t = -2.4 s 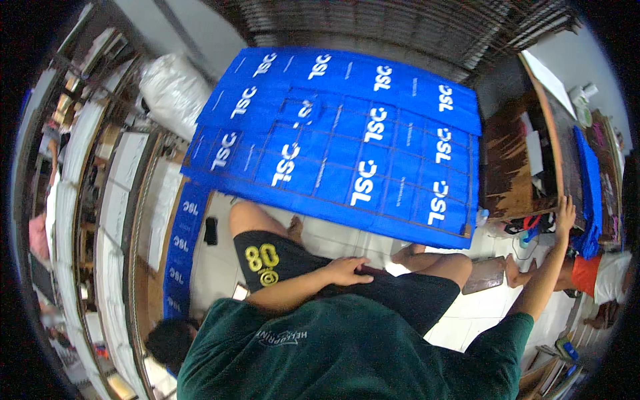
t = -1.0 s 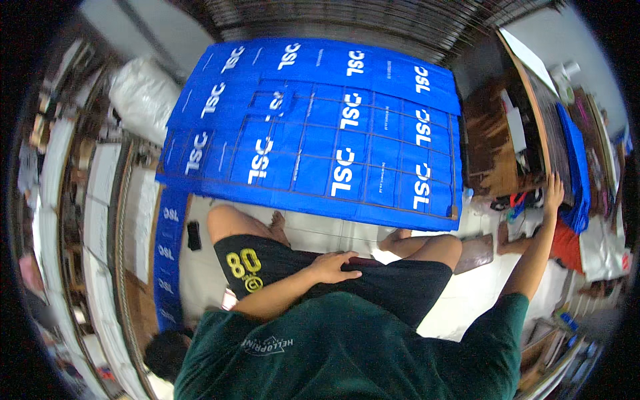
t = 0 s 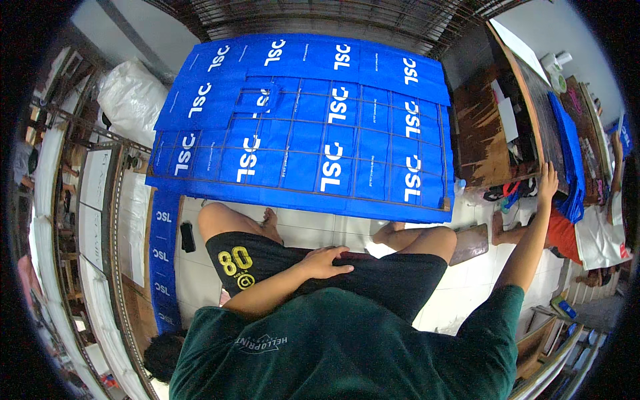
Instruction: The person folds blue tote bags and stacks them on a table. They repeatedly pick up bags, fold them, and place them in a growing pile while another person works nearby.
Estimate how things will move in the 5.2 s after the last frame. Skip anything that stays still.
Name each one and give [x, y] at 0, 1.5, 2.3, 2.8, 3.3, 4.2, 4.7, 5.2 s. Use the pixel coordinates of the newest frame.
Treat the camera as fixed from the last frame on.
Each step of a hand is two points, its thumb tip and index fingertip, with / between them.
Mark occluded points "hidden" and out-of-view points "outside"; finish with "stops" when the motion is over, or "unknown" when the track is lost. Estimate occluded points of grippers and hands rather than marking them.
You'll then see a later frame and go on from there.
left hand: [351, 271]/[347, 250] [352, 271]/[349, 250] [339, 258]/[333, 236] stops

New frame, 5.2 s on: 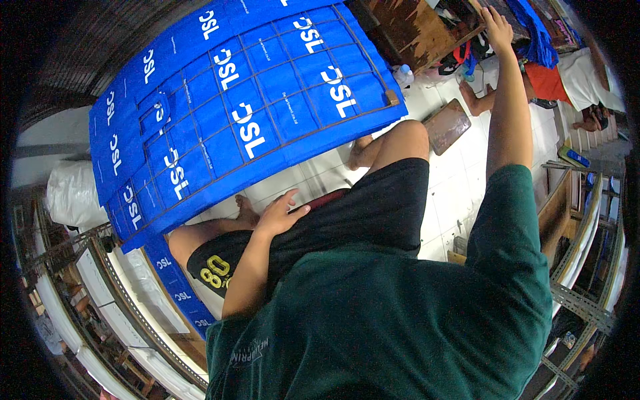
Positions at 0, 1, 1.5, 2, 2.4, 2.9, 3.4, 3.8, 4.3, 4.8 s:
left hand: [307, 209]/[296, 191] [307, 209]/[294, 191] [307, 210]/[294, 191] [308, 209]/[295, 191] [314, 205]/[301, 188] [315, 210]/[307, 204] [315, 208]/[310, 201] [315, 211]/[307, 203] [315, 214]/[304, 209] [316, 213]/[306, 202]
right hand: [487, 21]/[482, 6] [476, 14]/[485, 9] [475, 14]/[483, 9] [479, 15]/[488, 12] [496, 29]/[500, 16] [502, 33]/[503, 18] [497, 8]/outside [471, 14]/outside [473, 15]/[486, 5] [473, 18]/[501, 1]

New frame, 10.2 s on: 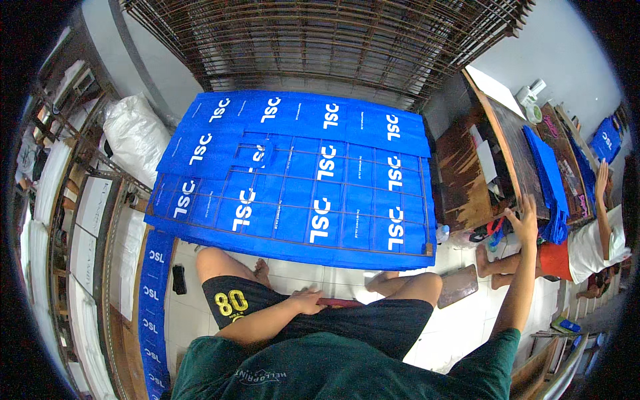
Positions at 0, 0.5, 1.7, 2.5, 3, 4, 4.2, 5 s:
blue DSL tote bag: hidden hidden [549, 178] [402, 236] [273, 139] [259, 153] stops
left hand: [325, 307]/[321, 293] [322, 307]/[317, 299] [319, 304]/[319, 296] [309, 253]/[326, 255] [205, 154]/[204, 138] [213, 172]/[205, 164] stops
right hand: [511, 210]/[530, 190] [510, 209]/[531, 193] [556, 209]/[553, 203] [481, 237]/[478, 222] [365, 114]/[359, 105] [340, 161]/[340, 162] [341, 164]/[343, 164] [337, 175]/[359, 167]

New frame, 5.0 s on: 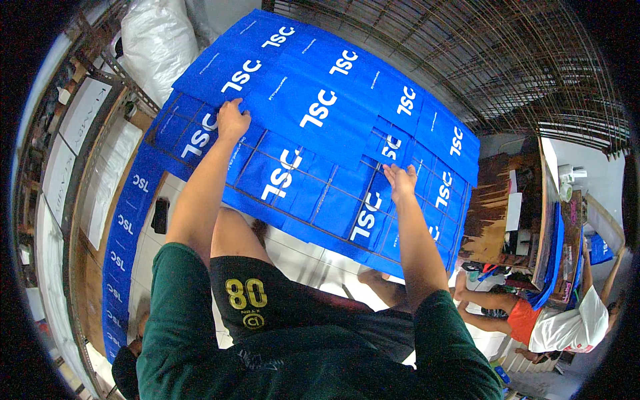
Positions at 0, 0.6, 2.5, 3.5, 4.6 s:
left hand: [246, 112]/[239, 100] [247, 113]/[238, 99] [284, 269]/[277, 256] [334, 309]/[327, 298] [335, 304]/[326, 293]
right hand: [392, 168]/[412, 167] [393, 167]/[408, 167] [404, 326]/[411, 310] [414, 311]/[417, 302] [411, 310]/[415, 303]

